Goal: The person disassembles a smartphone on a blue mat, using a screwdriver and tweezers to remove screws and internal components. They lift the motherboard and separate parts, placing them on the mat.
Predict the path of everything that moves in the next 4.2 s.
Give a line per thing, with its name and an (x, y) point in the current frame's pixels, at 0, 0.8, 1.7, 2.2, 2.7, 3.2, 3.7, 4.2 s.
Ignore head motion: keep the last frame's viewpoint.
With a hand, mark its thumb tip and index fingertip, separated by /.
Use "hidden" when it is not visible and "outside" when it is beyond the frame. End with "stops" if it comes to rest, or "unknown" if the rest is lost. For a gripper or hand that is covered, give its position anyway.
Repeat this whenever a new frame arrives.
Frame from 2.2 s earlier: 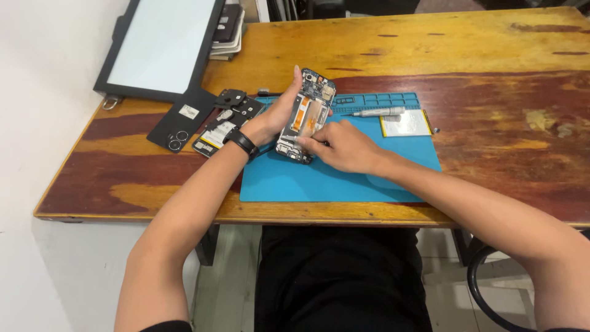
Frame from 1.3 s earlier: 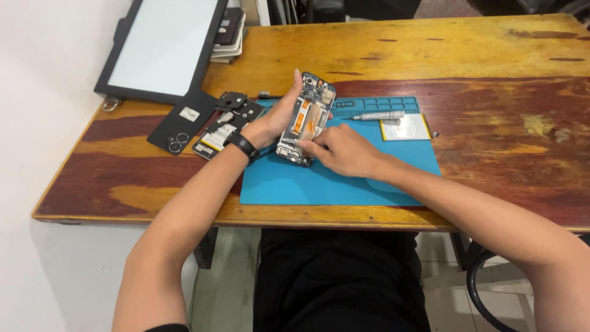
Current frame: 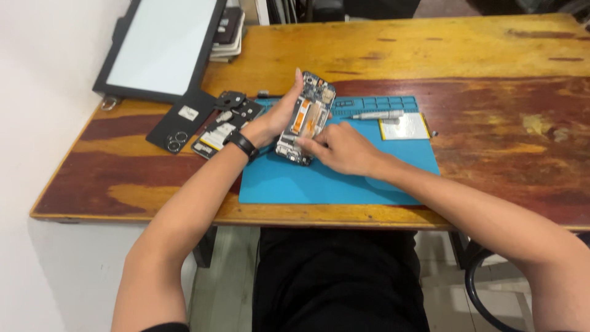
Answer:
small flat metal blade: (291, 139) (290, 145) (296, 142) (297, 144) (299, 134) (304, 141) (300, 139) (301, 136)
left hand: (297, 72)/(330, 100) (297, 72)/(330, 97) (296, 72)/(330, 98) (298, 72)/(329, 99) (301, 75)/(329, 102) (314, 83)/(328, 112) (319, 93)/(328, 114) (319, 97)/(324, 114)
right hand: (299, 142)/(322, 157) (298, 148)/(327, 162) (304, 147)/(337, 162) (306, 147)/(334, 159) (308, 140)/(338, 159) (310, 140)/(342, 160) (308, 139)/(345, 157) (309, 136)/(337, 151)

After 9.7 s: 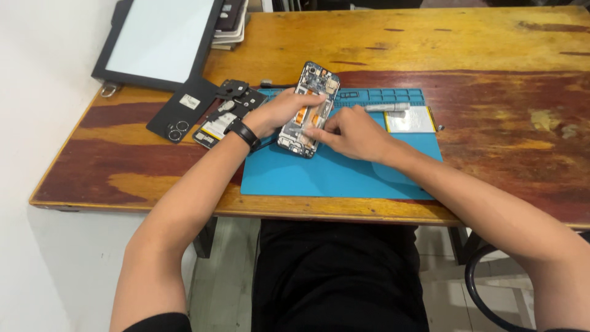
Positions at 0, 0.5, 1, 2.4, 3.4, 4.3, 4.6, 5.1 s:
right hand: (309, 133)/(332, 147) (308, 134)/(343, 150) (310, 134)/(337, 149) (309, 138)/(341, 151) stops

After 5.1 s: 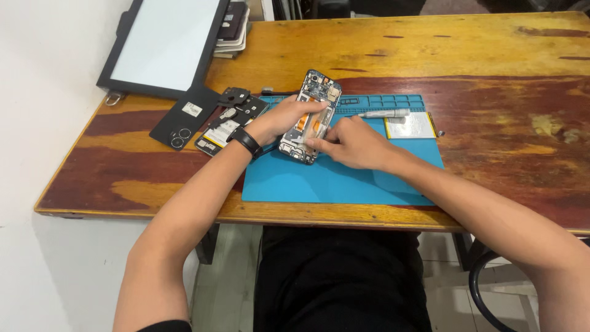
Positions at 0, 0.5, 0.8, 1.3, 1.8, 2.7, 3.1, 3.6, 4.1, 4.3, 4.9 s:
small flat metal blade: (301, 140) (301, 134) (305, 136) (310, 122) (307, 135) (303, 135) (304, 135) (307, 129) (309, 120) (307, 120) (305, 127)
left hand: (325, 99)/(327, 105) (326, 101)/(324, 116) (324, 98)/(326, 111) (323, 100)/(325, 112) (324, 100)/(328, 109) (325, 99)/(327, 113) (324, 101)/(327, 114) (324, 100)/(327, 110) (318, 82)/(328, 107) (304, 69)/(327, 105) (295, 67)/(333, 97)
right hand: (307, 141)/(342, 157) (310, 137)/(327, 154) (315, 139)/(326, 155) (318, 127)/(336, 147) (315, 134)/(335, 152) (314, 139)/(339, 156) (315, 139)/(340, 156) (316, 131)/(337, 150) (319, 126)/(333, 144) (319, 126)/(330, 143) (315, 133)/(341, 152)

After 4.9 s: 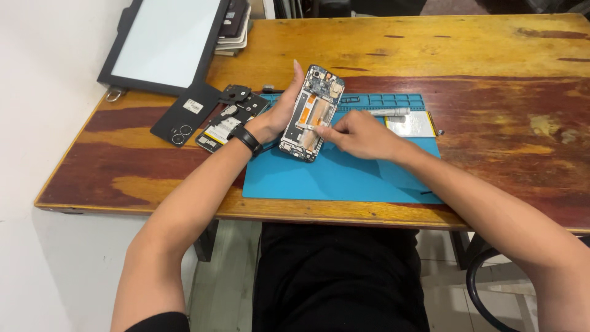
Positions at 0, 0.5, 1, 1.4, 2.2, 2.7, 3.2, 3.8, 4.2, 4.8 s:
right hand: (317, 132)/(343, 151) (317, 131)/(345, 151) (318, 125)/(335, 144) (315, 128)/(332, 144) (313, 132)/(345, 151) (314, 129)/(347, 154) (314, 126)/(345, 149) stops

